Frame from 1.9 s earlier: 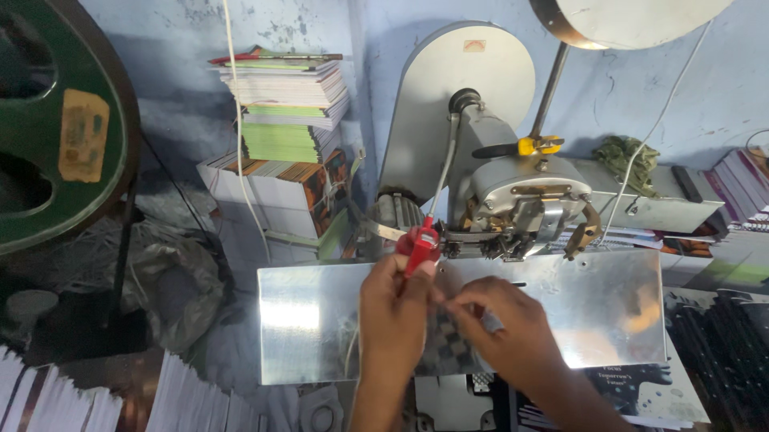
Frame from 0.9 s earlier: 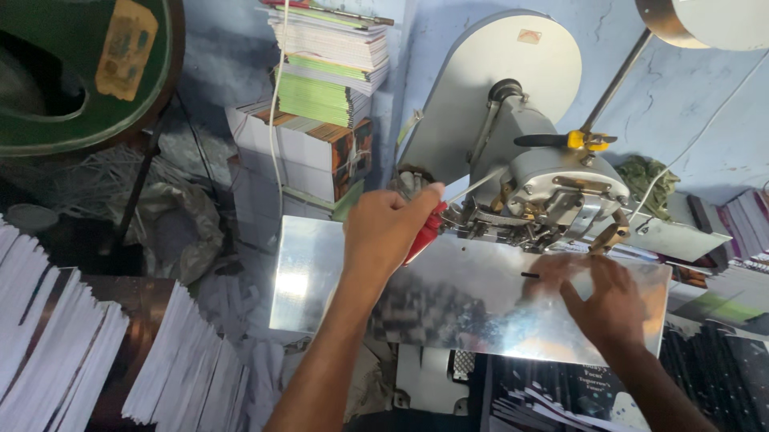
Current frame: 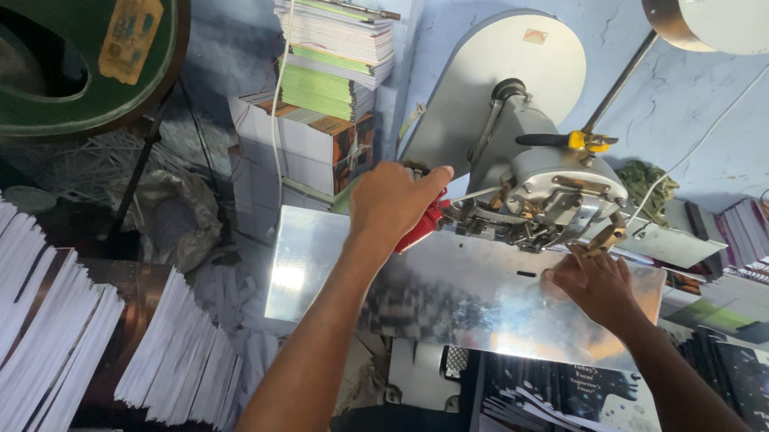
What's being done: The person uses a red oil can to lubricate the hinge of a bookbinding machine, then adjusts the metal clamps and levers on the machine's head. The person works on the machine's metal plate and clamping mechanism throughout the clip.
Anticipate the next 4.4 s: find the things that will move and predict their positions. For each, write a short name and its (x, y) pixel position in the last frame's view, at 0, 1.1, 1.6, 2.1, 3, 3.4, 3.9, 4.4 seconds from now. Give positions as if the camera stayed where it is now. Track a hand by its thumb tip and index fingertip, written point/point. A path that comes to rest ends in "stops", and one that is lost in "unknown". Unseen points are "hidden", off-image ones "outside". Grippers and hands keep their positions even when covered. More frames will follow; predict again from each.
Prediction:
red oil can: (422, 224) (416, 211) (415, 211) (414, 211) (415, 233) (421, 256) (428, 301) (442, 326)
left hand: (447, 171)/(414, 207) (438, 145)/(408, 168) (432, 143)/(406, 165) (436, 146)/(404, 169) (431, 167)/(405, 205) (422, 194)/(404, 232) (416, 249)/(401, 295) (431, 283)/(425, 314)

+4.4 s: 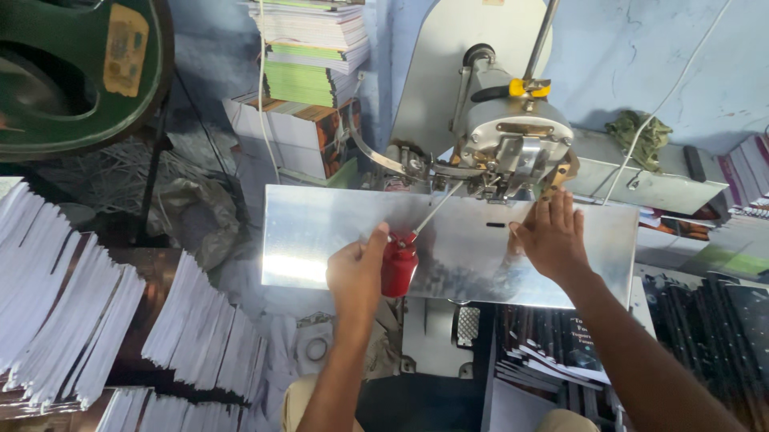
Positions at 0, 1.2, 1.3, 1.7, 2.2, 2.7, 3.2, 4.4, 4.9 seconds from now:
red oil can: (398, 266) (459, 266) (461, 266) (466, 274) (488, 268) (499, 279) (506, 273) (540, 253) (536, 249)
left hand: (381, 228)/(384, 259) (463, 292)/(468, 288) (470, 292)/(475, 286) (482, 297)/(485, 288) (507, 298)/(508, 289) (485, 281)/(483, 273) (469, 273)/(457, 249) (462, 276)/(453, 236) (465, 278)/(455, 236)
right hand: (514, 227)/(546, 195) (472, 282)/(461, 287) (474, 281)/(464, 286) (483, 284)/(482, 299) (510, 284)/(497, 288) (529, 282)/(516, 290) (535, 259)/(535, 276) (572, 221)/(568, 246) (559, 216)/(555, 245)

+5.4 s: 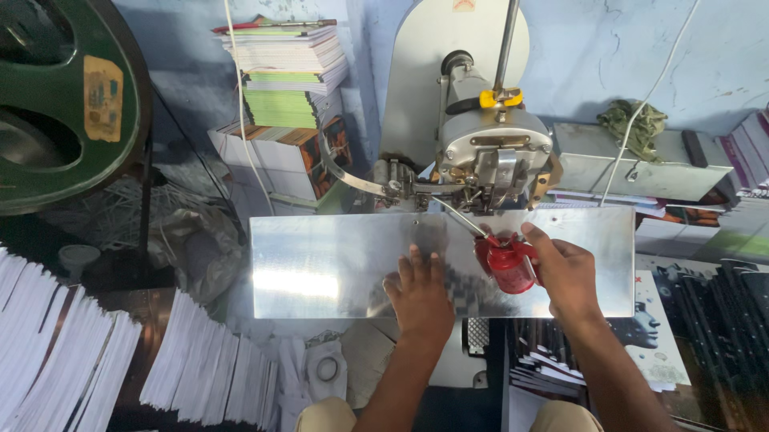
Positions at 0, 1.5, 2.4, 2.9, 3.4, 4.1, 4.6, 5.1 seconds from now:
red oil can: (511, 264) (511, 262) (507, 273) (494, 280) (483, 285) (486, 285) (490, 285) (494, 288)
right hand: (532, 229)/(527, 257) (531, 234)/(520, 247) (528, 246)/(523, 274) (520, 269)/(512, 280) (500, 275)/(493, 291) (500, 276)/(495, 294) (504, 277)/(500, 295) (511, 276)/(508, 290)

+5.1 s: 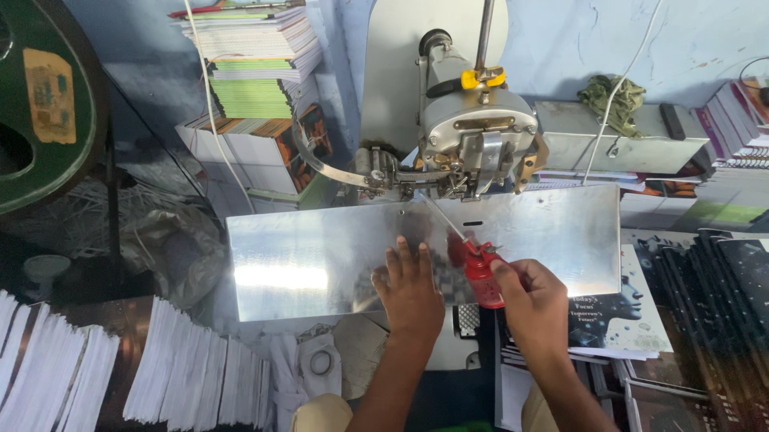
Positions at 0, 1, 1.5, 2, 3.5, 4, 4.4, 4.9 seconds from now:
red oil can: (483, 278) (497, 263) (493, 265) (495, 266) (493, 263) (494, 263) (495, 264) (489, 268)
right hand: (499, 265)/(497, 279) (505, 236)/(513, 268) (510, 233)/(509, 269) (513, 232)/(515, 276) (509, 228)/(511, 260) (512, 229)/(512, 262) (513, 229)/(513, 264) (507, 235)/(507, 272)

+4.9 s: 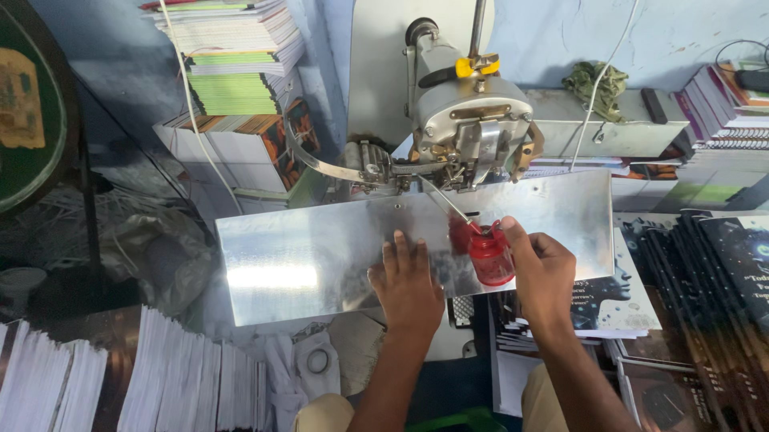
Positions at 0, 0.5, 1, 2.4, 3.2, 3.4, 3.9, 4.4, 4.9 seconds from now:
red oil can: (490, 257) (470, 258) (454, 254) (429, 258) (413, 267) (409, 269) stops
left hand: (436, 280)/(419, 240) (461, 267)/(459, 268) (462, 266)/(454, 284) (424, 256)/(432, 270) (387, 253)/(402, 281) (372, 254)/(397, 284) (378, 246)/(392, 290) stops
right hand: (507, 223)/(508, 259) (494, 261)/(482, 262) (466, 283)/(451, 274) (456, 266)/(461, 235) (413, 282)/(417, 241) (412, 285)/(410, 248) (408, 290)/(407, 254) stops

